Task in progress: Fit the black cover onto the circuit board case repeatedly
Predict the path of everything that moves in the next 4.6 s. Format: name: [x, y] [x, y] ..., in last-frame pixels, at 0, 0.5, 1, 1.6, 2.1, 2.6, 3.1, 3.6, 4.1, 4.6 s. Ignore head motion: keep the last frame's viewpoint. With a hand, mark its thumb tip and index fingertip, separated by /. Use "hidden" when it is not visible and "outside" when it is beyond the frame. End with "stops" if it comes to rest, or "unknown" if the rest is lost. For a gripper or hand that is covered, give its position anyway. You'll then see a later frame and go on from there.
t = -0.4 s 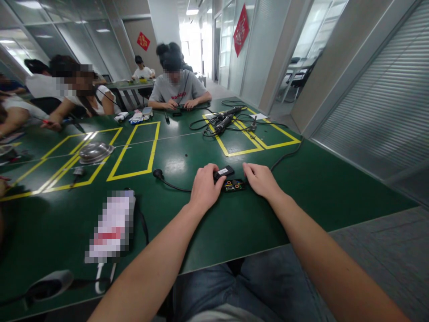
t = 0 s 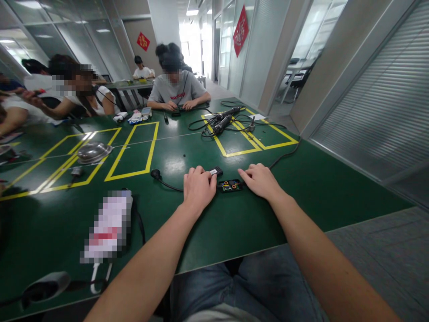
black plastic cover with white label: [214, 173] [213, 172] [213, 173] [219, 168] [230, 184] [221, 171] [213, 173] [214, 172] [213, 173] [221, 169]
left hand: [214, 176]/[211, 182] [216, 177]/[211, 184] [217, 179]/[212, 187] [215, 175]/[217, 167] [228, 190]/[232, 180] [217, 177]/[217, 173] [217, 178]/[212, 185] [218, 176]/[213, 184] [218, 178]/[212, 183] [218, 175]/[220, 169]

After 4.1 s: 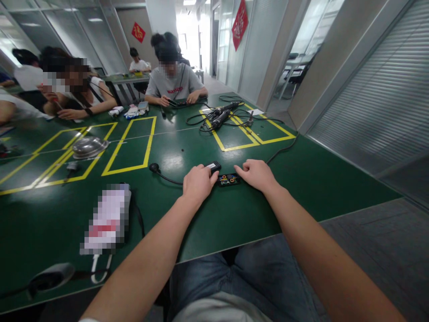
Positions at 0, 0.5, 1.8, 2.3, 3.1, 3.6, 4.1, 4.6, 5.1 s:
black plastic cover with white label: [211, 167] [219, 163] [227, 171] [212, 168] [211, 169] [214, 168] [228, 178] [223, 167] [211, 168]
left hand: [216, 172]/[210, 178] [216, 170]/[218, 163] [221, 177]/[221, 166] [211, 171]/[208, 175] [213, 173]/[208, 181] [211, 171]/[210, 162] [225, 184]/[229, 173] [218, 174]/[217, 165] [213, 173]/[208, 180]

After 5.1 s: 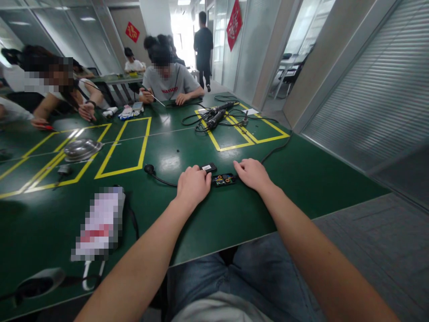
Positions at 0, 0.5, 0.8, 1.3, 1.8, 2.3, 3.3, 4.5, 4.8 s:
black plastic cover with white label: [207, 168] [207, 168] [207, 168] [208, 168] [224, 178] [223, 175] [206, 169] [223, 178] [213, 165]
left hand: [209, 173]/[204, 180] [210, 172]/[203, 180] [211, 173]/[203, 181] [207, 173]/[205, 161] [222, 185]/[224, 174] [219, 178]/[220, 170] [209, 170]/[201, 178] [222, 185]/[224, 174] [209, 171]/[210, 164]
right hand: [233, 163]/[237, 175] [233, 163]/[239, 177] [231, 166]/[239, 178] [233, 162]/[238, 175] [226, 166]/[237, 177] [228, 165]/[236, 177] [234, 163]/[239, 177] [224, 169]/[237, 178] [230, 162]/[234, 176]

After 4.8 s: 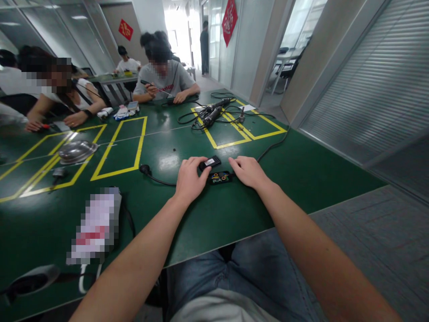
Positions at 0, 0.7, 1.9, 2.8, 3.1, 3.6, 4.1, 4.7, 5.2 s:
black plastic cover with white label: [210, 163] [200, 165] [201, 166] [221, 175] [221, 175] [201, 166] stops
left hand: [206, 169]/[207, 162] [204, 168]/[201, 178] [207, 170]/[198, 176] [220, 180]/[224, 173] [220, 181]/[223, 173] [200, 169]/[200, 166] [206, 168]/[202, 175] [206, 169]/[202, 178] [207, 170]/[202, 172]

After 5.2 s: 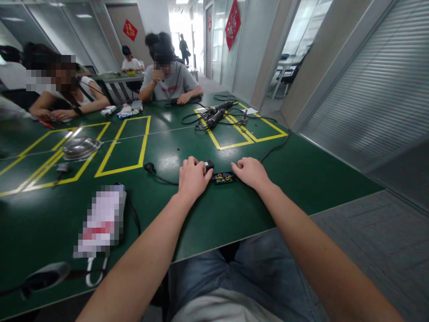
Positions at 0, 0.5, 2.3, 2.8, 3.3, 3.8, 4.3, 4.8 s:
black plastic cover with white label: [204, 166] [220, 168] [229, 178] [222, 169] [213, 169] [211, 168] [211, 168] [216, 171]
left hand: [210, 170]/[205, 173] [218, 174]/[222, 165] [229, 184]/[231, 176] [221, 174]/[221, 168] [216, 174]/[212, 179] [215, 171]/[208, 181] [214, 173]/[206, 175] [212, 170]/[217, 168]

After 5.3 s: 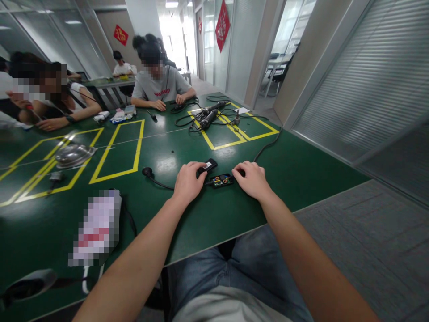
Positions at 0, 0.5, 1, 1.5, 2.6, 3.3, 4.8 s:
black plastic cover with white label: [207, 166] [222, 178] [221, 174] [205, 169] [204, 169] [204, 168] [216, 166]
left hand: [204, 172]/[207, 166] [218, 185]/[223, 177] [215, 179]/[219, 172] [206, 173]/[204, 177] [211, 173]/[205, 183] [202, 173]/[203, 165] [211, 172]/[211, 161]

